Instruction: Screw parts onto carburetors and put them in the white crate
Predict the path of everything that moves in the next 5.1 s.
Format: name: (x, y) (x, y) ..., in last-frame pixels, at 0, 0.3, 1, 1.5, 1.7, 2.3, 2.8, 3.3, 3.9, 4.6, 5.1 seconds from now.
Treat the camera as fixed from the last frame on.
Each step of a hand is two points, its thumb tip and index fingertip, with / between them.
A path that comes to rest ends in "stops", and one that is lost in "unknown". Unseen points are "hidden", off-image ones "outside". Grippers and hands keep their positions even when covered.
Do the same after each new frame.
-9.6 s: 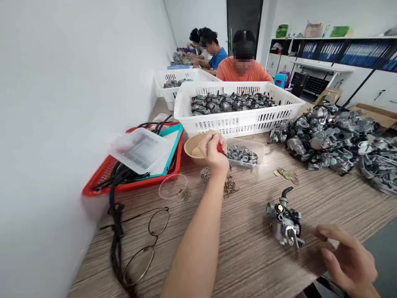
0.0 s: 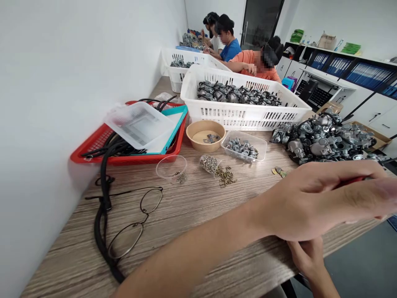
red and black screwdriver: (354, 180) (357, 188) (365, 204) (338, 182) (355, 198) (345, 180) (342, 165) (260, 126) (230, 139) (240, 129) (268, 126)
metal carburetor with black lever: hidden (280, 236) (294, 244) (292, 242) (290, 241) (291, 235) (289, 231) (279, 216) stops
left hand: outside outside/(357, 195) outside/(385, 225) outside/(372, 209) outside/(363, 223) (378, 142)/(358, 178) (372, 140)/(330, 163) unknown
right hand: (284, 227)/(280, 217) (283, 224)/(283, 212) (278, 231)/(282, 220) (277, 232)/(280, 220) (277, 232)/(277, 221) (275, 224)/(278, 211) (275, 223)/(278, 213) (275, 223)/(279, 213) (276, 223)/(279, 212) (277, 225)/(279, 211) (280, 228)/(278, 213)

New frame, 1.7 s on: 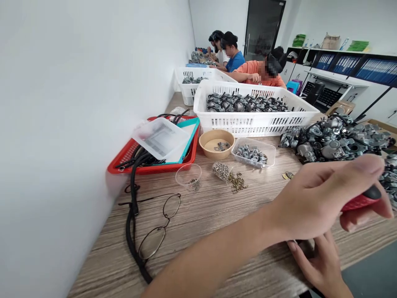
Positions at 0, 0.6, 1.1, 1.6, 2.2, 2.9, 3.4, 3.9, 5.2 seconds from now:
red and black screwdriver: (360, 199) (350, 183) (347, 169) (269, 142) (239, 146) (250, 138) (276, 141) (310, 168) (344, 201)
metal carburetor with black lever: (306, 247) (306, 240) (304, 236) (292, 221) (291, 220) (291, 220) (291, 222) (296, 220) (297, 224)
left hand: outside/(370, 222) (373, 149)/(364, 181) (371, 146)/(337, 167) unknown
right hand: (291, 237)/(291, 226) (289, 229)/(292, 216) (289, 228)/(292, 218) (289, 228)/(292, 217) (290, 228)/(292, 216) (291, 230)/(292, 216) (294, 233)/(291, 218) (295, 226)/(297, 219) (293, 239)/(298, 228)

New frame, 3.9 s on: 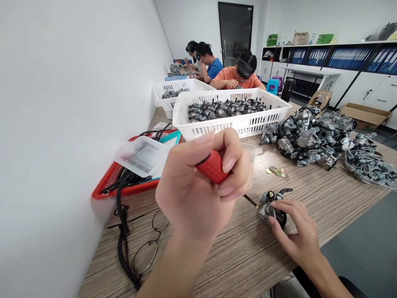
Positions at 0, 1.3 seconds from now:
red and black screwdriver: (213, 166) (262, 185)
left hand: (226, 126)/(217, 179) (301, 141)/(256, 193)
right hand: (272, 214)/(272, 207) (274, 225)/(275, 215)

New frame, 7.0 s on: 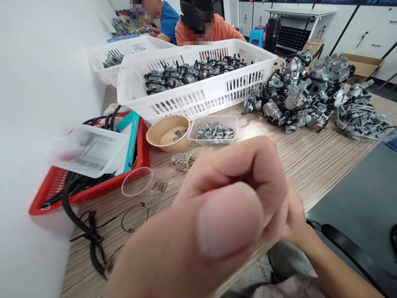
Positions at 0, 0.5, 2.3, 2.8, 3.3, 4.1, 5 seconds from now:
red and black screwdriver: hidden hidden hidden hidden (224, 207) (256, 190) (252, 184)
metal carburetor with black lever: hidden hidden (257, 200) (257, 200) (257, 200) (264, 198) (260, 193)
right hand: (263, 204)/(260, 189) (261, 200)/(259, 189) (286, 251)/(279, 251) (278, 256)/(277, 267) (292, 237)/(288, 241) (268, 202)/(262, 206) (265, 199)/(255, 201)

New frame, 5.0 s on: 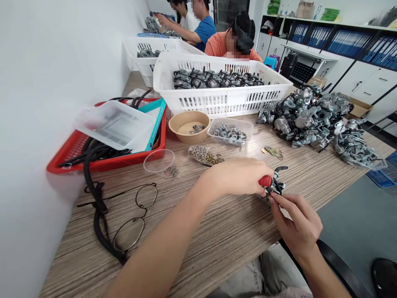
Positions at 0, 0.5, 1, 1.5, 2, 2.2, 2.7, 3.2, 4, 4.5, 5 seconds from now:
red and black screwdriver: (265, 181) (265, 180) (265, 181) (265, 180) (264, 180) (263, 180) (264, 144) hidden hidden hidden (307, 160)
metal carburetor with black lever: (273, 188) (272, 188) (272, 189) (272, 190) (272, 189) (273, 189) (272, 188) (277, 183) (284, 195) (292, 203) (292, 204)
left hand: (262, 194)/(261, 191) (262, 194)/(261, 190) (264, 194)/(259, 188) (263, 195)/(263, 190) (262, 195)/(264, 191) (262, 195)/(263, 190) (320, 164)/(268, 166) unknown
right hand: (274, 196)/(268, 194) (276, 197)/(268, 195) (274, 198)/(272, 192) (274, 198)/(270, 196) (274, 201)/(278, 197) (274, 200)/(281, 196) (278, 198)/(282, 190) (278, 194)/(274, 194) stops

